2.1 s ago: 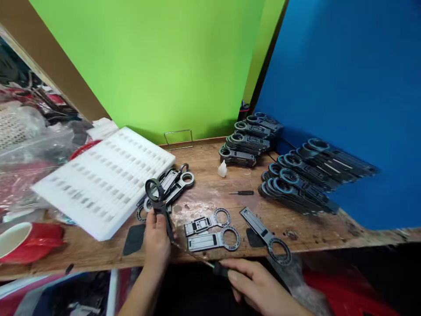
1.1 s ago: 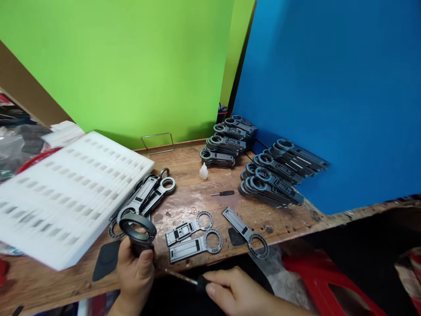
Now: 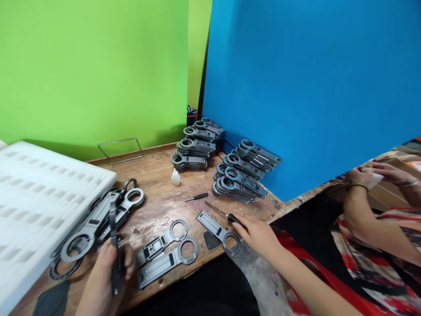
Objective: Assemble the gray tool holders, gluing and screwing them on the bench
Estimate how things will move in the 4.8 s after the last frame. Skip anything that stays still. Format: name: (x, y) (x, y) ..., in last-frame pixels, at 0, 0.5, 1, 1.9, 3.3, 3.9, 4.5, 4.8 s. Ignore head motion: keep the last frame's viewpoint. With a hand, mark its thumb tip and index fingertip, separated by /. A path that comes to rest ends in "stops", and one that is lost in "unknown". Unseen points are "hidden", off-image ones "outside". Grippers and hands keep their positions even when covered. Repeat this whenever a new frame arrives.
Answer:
gray ring-ended holder: (115, 246) (160, 246) (164, 248) (157, 220) stops
gray ring-ended holder: (218, 231) (218, 231) (218, 231) (206, 220) (177, 271) (159, 251) (131, 259) (168, 250)
left hand: (118, 239)/(126, 240) (157, 256)/(163, 247) (149, 262)/(151, 253) (153, 228)/(157, 216) (172, 256)/(194, 249) (152, 247)/(165, 233) (124, 243)/(136, 231) (161, 266)/(169, 244)
right hand: (236, 221)/(231, 214) (160, 268)/(157, 249) (156, 284)/(160, 275) (207, 227)/(204, 219) (186, 285)/(176, 262) (169, 261)/(161, 237) (156, 298)/(154, 299) (169, 261)/(168, 265)

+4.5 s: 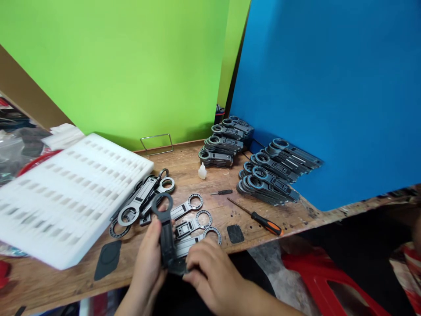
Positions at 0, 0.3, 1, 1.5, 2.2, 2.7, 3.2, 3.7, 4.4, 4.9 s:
gray ring-ended holder: (166, 233) (196, 234) (180, 193) (178, 196) stops
left hand: (164, 219)/(170, 213) (193, 244)/(197, 228) (177, 199)/(179, 189) (175, 201)/(179, 196) (154, 240)/(158, 230) (170, 202)/(175, 198) (174, 196)/(175, 197) (172, 197)/(176, 199) (174, 198)/(175, 200) (155, 214)/(158, 217)
right hand: (190, 267)/(188, 267) (199, 241)/(198, 244) (220, 215)/(217, 216) (217, 217)/(214, 218) (217, 216)/(214, 216) (214, 216)/(212, 215) (213, 217)/(211, 217) (216, 218)/(212, 222) stops

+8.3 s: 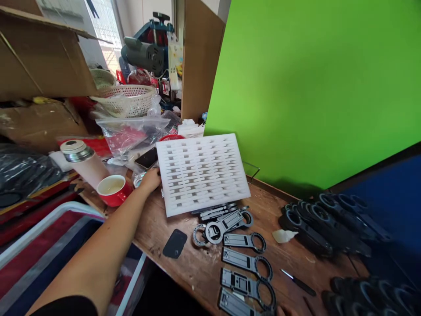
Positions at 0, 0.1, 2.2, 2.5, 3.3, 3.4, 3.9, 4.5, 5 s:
white foam tray: (202, 173) (202, 169) (190, 181) stops
floral tissue pack: hidden hidden (191, 251) (189, 257) (172, 259) (172, 257) (170, 255) (163, 265) (163, 272)
left hand: (166, 173)/(162, 172) (165, 173)/(160, 173) (175, 227)/(170, 225) (180, 235)/(176, 235) (163, 237)/(162, 240) (160, 232)/(160, 234) (153, 228)/(154, 230) (118, 279)/(127, 264) (142, 314)/(156, 300)

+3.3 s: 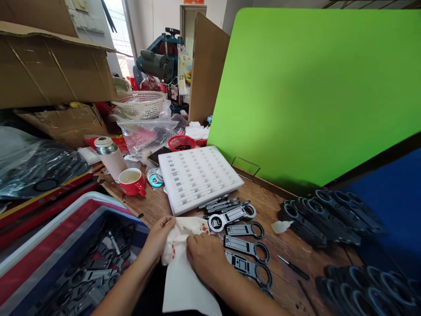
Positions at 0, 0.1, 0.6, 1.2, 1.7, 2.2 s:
white tissue sheet: (186, 288) (187, 290) (193, 297) (188, 298) (181, 307) outside
left hand: (178, 218)/(176, 222) (175, 214)/(174, 218) (168, 212)/(168, 215) (144, 245)/(149, 237) (164, 269)/(175, 259) (175, 284)/(184, 282)
right hand: (192, 245)/(191, 248) (192, 249)/(193, 256) (209, 267)/(206, 272) (191, 270)/(191, 272) (196, 300)/(192, 301) (191, 297)/(187, 296)

